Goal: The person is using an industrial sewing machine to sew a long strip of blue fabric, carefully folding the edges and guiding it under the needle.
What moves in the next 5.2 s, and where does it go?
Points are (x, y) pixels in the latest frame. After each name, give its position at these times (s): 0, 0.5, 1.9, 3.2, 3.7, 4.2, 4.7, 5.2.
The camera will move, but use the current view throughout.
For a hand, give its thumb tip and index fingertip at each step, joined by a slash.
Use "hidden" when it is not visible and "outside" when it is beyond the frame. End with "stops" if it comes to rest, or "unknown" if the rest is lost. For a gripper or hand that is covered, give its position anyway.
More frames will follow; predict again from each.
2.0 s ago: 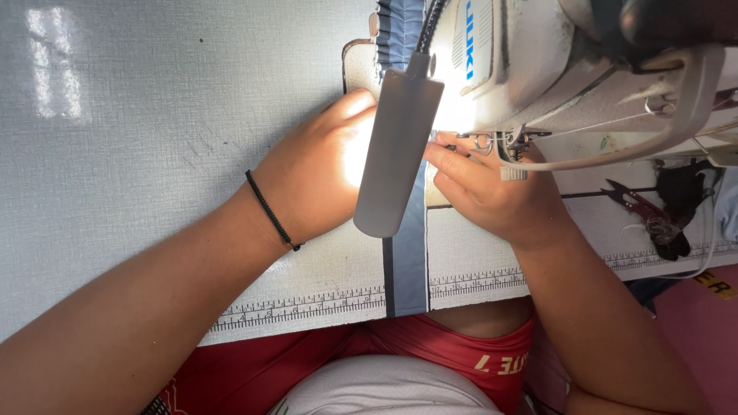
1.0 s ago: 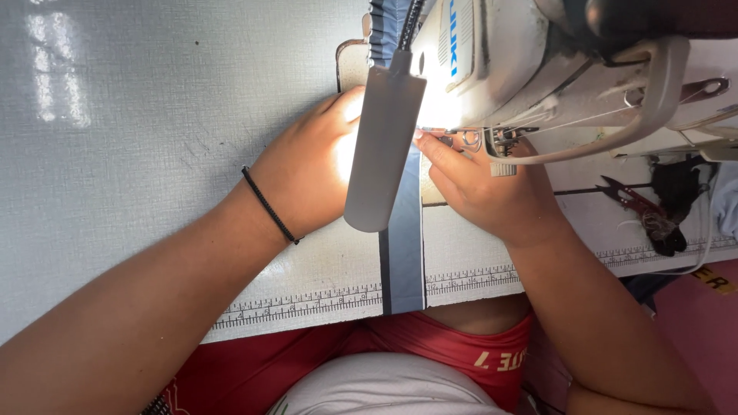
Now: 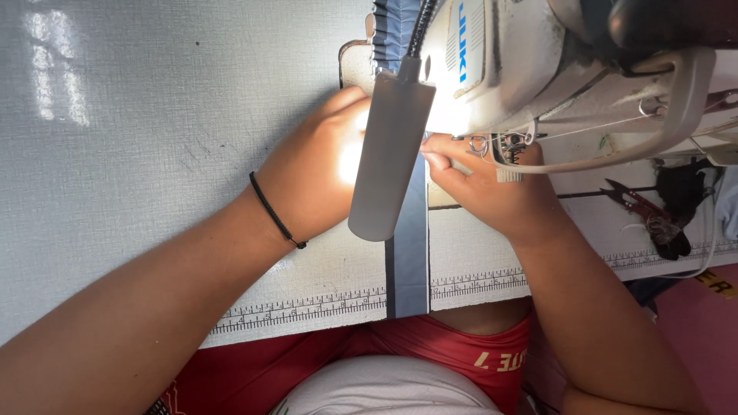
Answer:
left hand: (385, 146)/(390, 161) (381, 163)/(382, 164) (379, 157)/(385, 167) (386, 156)/(390, 155) (378, 149)/(379, 148) (389, 145)/(385, 162) (372, 158)/(374, 164) (386, 164)/(388, 163)
right hand: (454, 136)/(457, 149) (449, 143)/(439, 153) (462, 145)/(425, 143) (466, 152)/(451, 168) (467, 150)/(426, 139) (429, 143)/(436, 146) (454, 138)/(438, 164) (454, 156)/(429, 151)

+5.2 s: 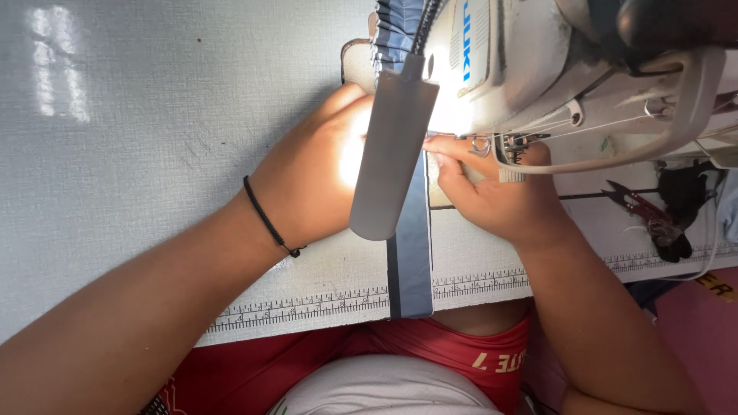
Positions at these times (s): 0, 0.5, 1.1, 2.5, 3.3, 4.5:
left hand: (388, 160)/(390, 159) (379, 150)/(375, 161) (400, 148)/(398, 161) (387, 136)/(400, 138) (372, 149)/(374, 152) (385, 141)/(386, 151)
right hand: (456, 153)/(431, 147) (445, 138)/(456, 154) (429, 155)/(447, 154) (432, 128)/(442, 139) (468, 133)/(421, 131) (435, 134)/(440, 139)

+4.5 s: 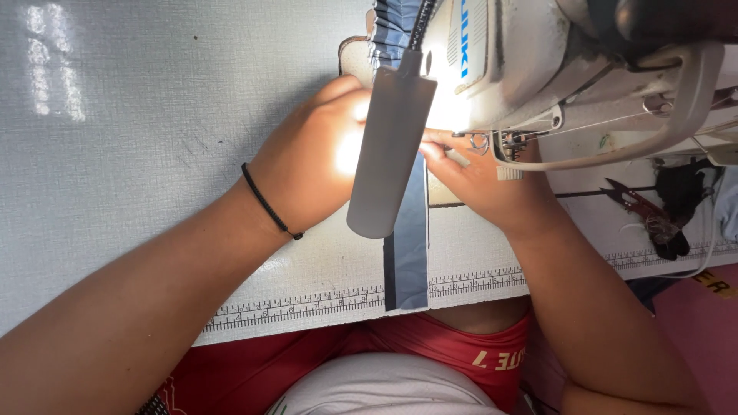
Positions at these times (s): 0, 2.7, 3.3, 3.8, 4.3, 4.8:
pleated blue fabric strip: (415, 194) (418, 164) (412, 155) (419, 176) stops
left hand: (382, 139)/(383, 150) (421, 252)/(435, 170) (420, 231)/(428, 152) (381, 152)/(356, 174) (388, 149)/(396, 143) (394, 173)/(408, 126)

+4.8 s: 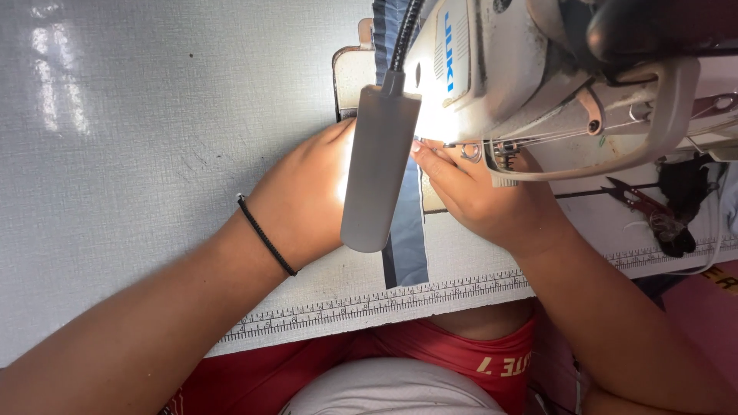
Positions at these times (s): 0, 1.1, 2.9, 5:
pleated blue fabric strip: (411, 181) (417, 196) (417, 179) (390, 55)
left hand: (387, 177)/(400, 130) (381, 147)/(366, 165) (379, 151)/(387, 159) (451, 251)/(426, 140)
right hand: (429, 151)/(420, 148) (423, 140)/(426, 146) (440, 139)/(441, 140) unknown

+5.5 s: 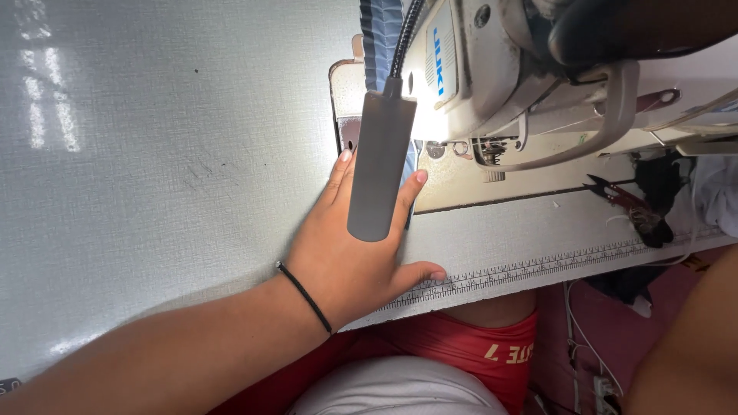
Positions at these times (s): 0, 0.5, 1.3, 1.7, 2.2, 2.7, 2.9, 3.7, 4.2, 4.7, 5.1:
pleated blue fabric strip: (382, 60) (384, 65) (379, 70) (373, 71) (373, 76) (375, 75) (372, 73) (374, 69) stops
left hand: (443, 280)/(421, 171) (442, 248)/(414, 163) (403, 171)/(418, 148) (374, 155)/(384, 162) (366, 173)/(387, 147) (362, 197)/(385, 154) (363, 190)/(380, 166) (382, 153)/(367, 167) (360, 156)/(359, 163) (375, 184)/(387, 153) (363, 179)/(383, 157)

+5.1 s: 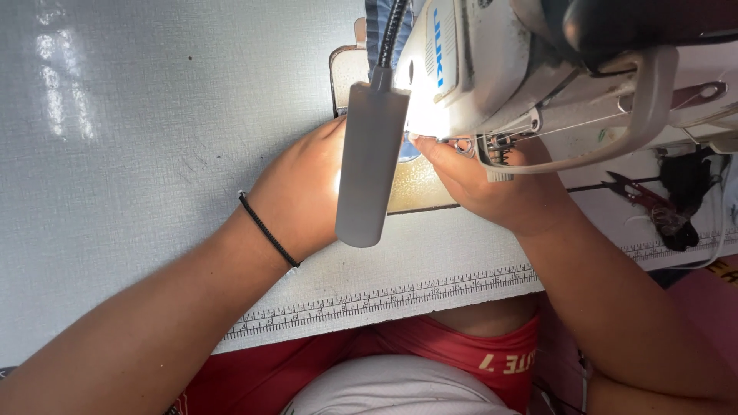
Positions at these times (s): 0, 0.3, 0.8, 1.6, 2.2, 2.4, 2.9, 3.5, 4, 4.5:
pleated blue fabric strip: (379, 37) (395, 33) (400, 30) outside (389, 34) (387, 47) stops
flat blue fabric strip with dark edge: hidden hidden hidden hidden outside outside outside outside (411, 367) (421, 299)
left hand: (371, 166)/(393, 142) (370, 167)/(401, 136) (378, 155)/(397, 138) (379, 108)/(390, 37) (397, 96)/(364, 79) (368, 91)/(384, 58) outside/(508, 367) outside (405, 343)/(376, 315) (416, 285)/(393, 237)
right hand: (440, 133)/(425, 129) (442, 137)/(419, 137) (444, 130)/(424, 124) (497, 119)/(505, 147) outside outside (550, 395)/(536, 394) (438, 396)/(430, 382) (417, 329)/(384, 325) (425, 262)/(421, 258)

